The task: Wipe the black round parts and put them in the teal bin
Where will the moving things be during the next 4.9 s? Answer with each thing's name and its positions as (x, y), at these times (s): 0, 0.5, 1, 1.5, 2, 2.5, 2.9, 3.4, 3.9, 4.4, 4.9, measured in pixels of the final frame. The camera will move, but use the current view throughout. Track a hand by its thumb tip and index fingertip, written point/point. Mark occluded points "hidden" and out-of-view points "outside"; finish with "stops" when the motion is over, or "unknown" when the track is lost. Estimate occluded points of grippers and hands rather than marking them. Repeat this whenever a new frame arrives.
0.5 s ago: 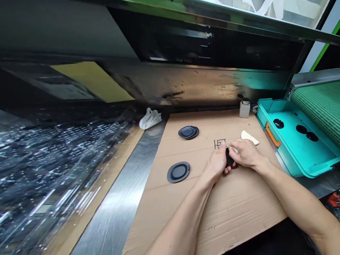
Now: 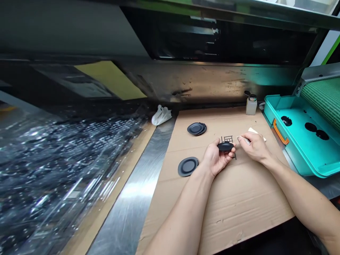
black round plastic part: (225, 147) (232, 149) (230, 148) (229, 144) (232, 145) (229, 145) (227, 145) (228, 146) (226, 143) (230, 146) (222, 143)
white cloth-wrapped tool: (244, 141) (236, 144) (243, 142) (239, 145) (236, 141) (232, 145) (228, 149) (228, 151) (221, 149) (235, 138) (249, 159)
left hand: (220, 140)/(235, 143) (226, 138)/(240, 146) (224, 136)/(237, 145) (223, 136)/(235, 134) (227, 137)/(236, 136) (227, 137)/(237, 137) (223, 137)/(233, 135) (223, 137)/(232, 135) (221, 137)/(230, 134) (224, 137)/(233, 135) (217, 137)/(225, 132)
right hand: (239, 138)/(239, 144) (235, 142)/(235, 148) (241, 142)/(242, 146) (238, 143)/(237, 143) (235, 146)/(233, 146) (230, 147)/(227, 148) (231, 149)/(230, 150) (231, 150)/(230, 151) (223, 154)/(219, 152) (238, 139)/(236, 140) (249, 138)/(250, 132)

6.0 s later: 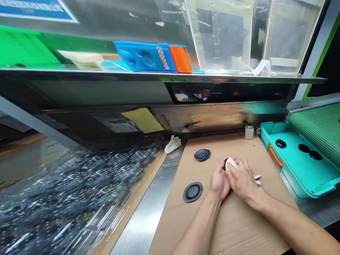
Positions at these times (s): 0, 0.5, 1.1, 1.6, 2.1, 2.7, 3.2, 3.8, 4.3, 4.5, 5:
black round plastic part: (226, 164) (232, 164) (231, 166) (225, 165) (224, 166) (179, 186) (194, 190) (196, 192) (195, 192) stops
black round plastic part: outside outside outside outside outside outside outside outside outside outside (236, 155)
cream half-round sponge: (232, 164) (248, 152) (250, 155) (248, 158) (248, 157) (248, 157) (248, 157) (250, 157) stops
left hand: (224, 161)/(230, 154) (236, 165)/(232, 156) (241, 169)/(225, 151) (218, 160)/(228, 156) (219, 162)/(228, 161) (192, 185)/(181, 177) (201, 187)/(195, 178) (202, 194)/(205, 183) (331, 128)/(319, 124) outside (238, 151)/(239, 149)
right hand: (229, 170)/(227, 162) (246, 157)/(246, 153) (249, 159)/(252, 149) (247, 159)/(250, 153) (247, 159)/(250, 156) (246, 159)/(250, 153) (246, 159)/(250, 154) (244, 160)/(248, 156) (244, 162)/(246, 155) unknown

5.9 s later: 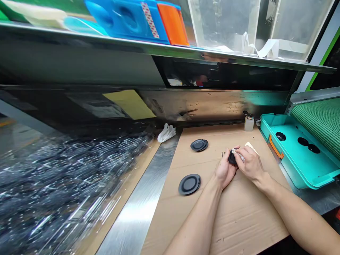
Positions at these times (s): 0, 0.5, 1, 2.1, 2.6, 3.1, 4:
black round plastic part: (232, 159) (229, 158) (233, 157) (231, 158) (225, 157) (220, 155) (235, 167)
white cloth-wrapped tool: (234, 152) (231, 163) (231, 161) (236, 153) (244, 176) (233, 169) (237, 158)
left hand: (228, 148)/(238, 145) (223, 150)/(233, 149) (227, 151)/(237, 151) (225, 153)/(233, 151) (217, 148)/(227, 149) (211, 147)/(221, 147) (232, 156)/(239, 163)
right hand: (235, 155)/(233, 154) (235, 162)/(235, 165) (234, 160)/(233, 162) (237, 158)/(236, 159) (244, 154)/(247, 148) (232, 170)/(234, 171) (240, 160)/(240, 164)

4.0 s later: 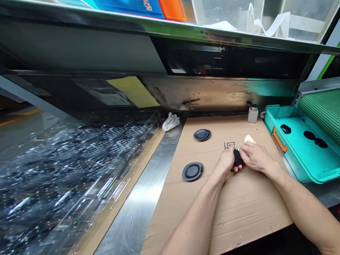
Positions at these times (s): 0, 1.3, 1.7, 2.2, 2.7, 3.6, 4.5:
black round plastic part: (237, 157) (239, 160) (240, 161) (222, 147) (224, 147) (239, 154) (242, 156)
left hand: (235, 147)/(241, 154) (240, 148)/(245, 163) (239, 149)/(245, 163) (220, 143)/(229, 142) (220, 143)/(231, 142) (235, 144)/(244, 152) (238, 146)/(246, 156)
right hand: (242, 151)/(243, 155) (245, 155)/(249, 161) (244, 154)/(247, 160) (244, 152)/(248, 158) (244, 151)/(247, 156) (242, 149)/(241, 151) (242, 149)/(241, 152)

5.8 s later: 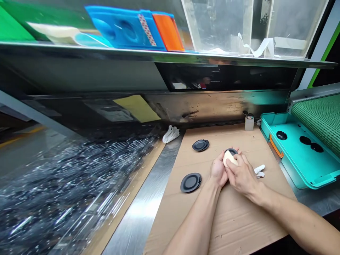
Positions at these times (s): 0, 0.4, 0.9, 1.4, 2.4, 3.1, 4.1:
black round plastic part: (232, 153) (229, 156) (229, 154) (231, 157) (232, 157) (238, 158) (193, 145)
cream half-round sponge: (229, 158) (239, 144) (234, 159) (236, 155) (245, 145) (250, 146) (246, 148)
left hand: (225, 150)/(233, 146) (223, 151)/(231, 147) (225, 149)/(232, 147) (228, 150)/(234, 149) (226, 150)/(234, 148) (245, 161)/(232, 141) (201, 144)/(193, 139)
right hand: (231, 161)/(228, 155) (238, 154)/(236, 147) (233, 164)/(229, 151) (240, 157)/(233, 150) (245, 147)/(245, 140) (249, 147)/(251, 143) (246, 150)/(246, 144)

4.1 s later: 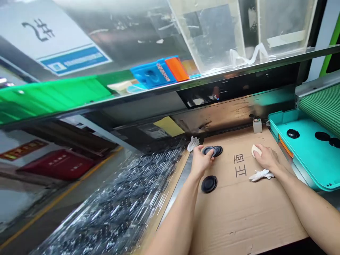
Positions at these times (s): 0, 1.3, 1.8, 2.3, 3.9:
right hand: (256, 152)/(256, 146) outside outside unknown

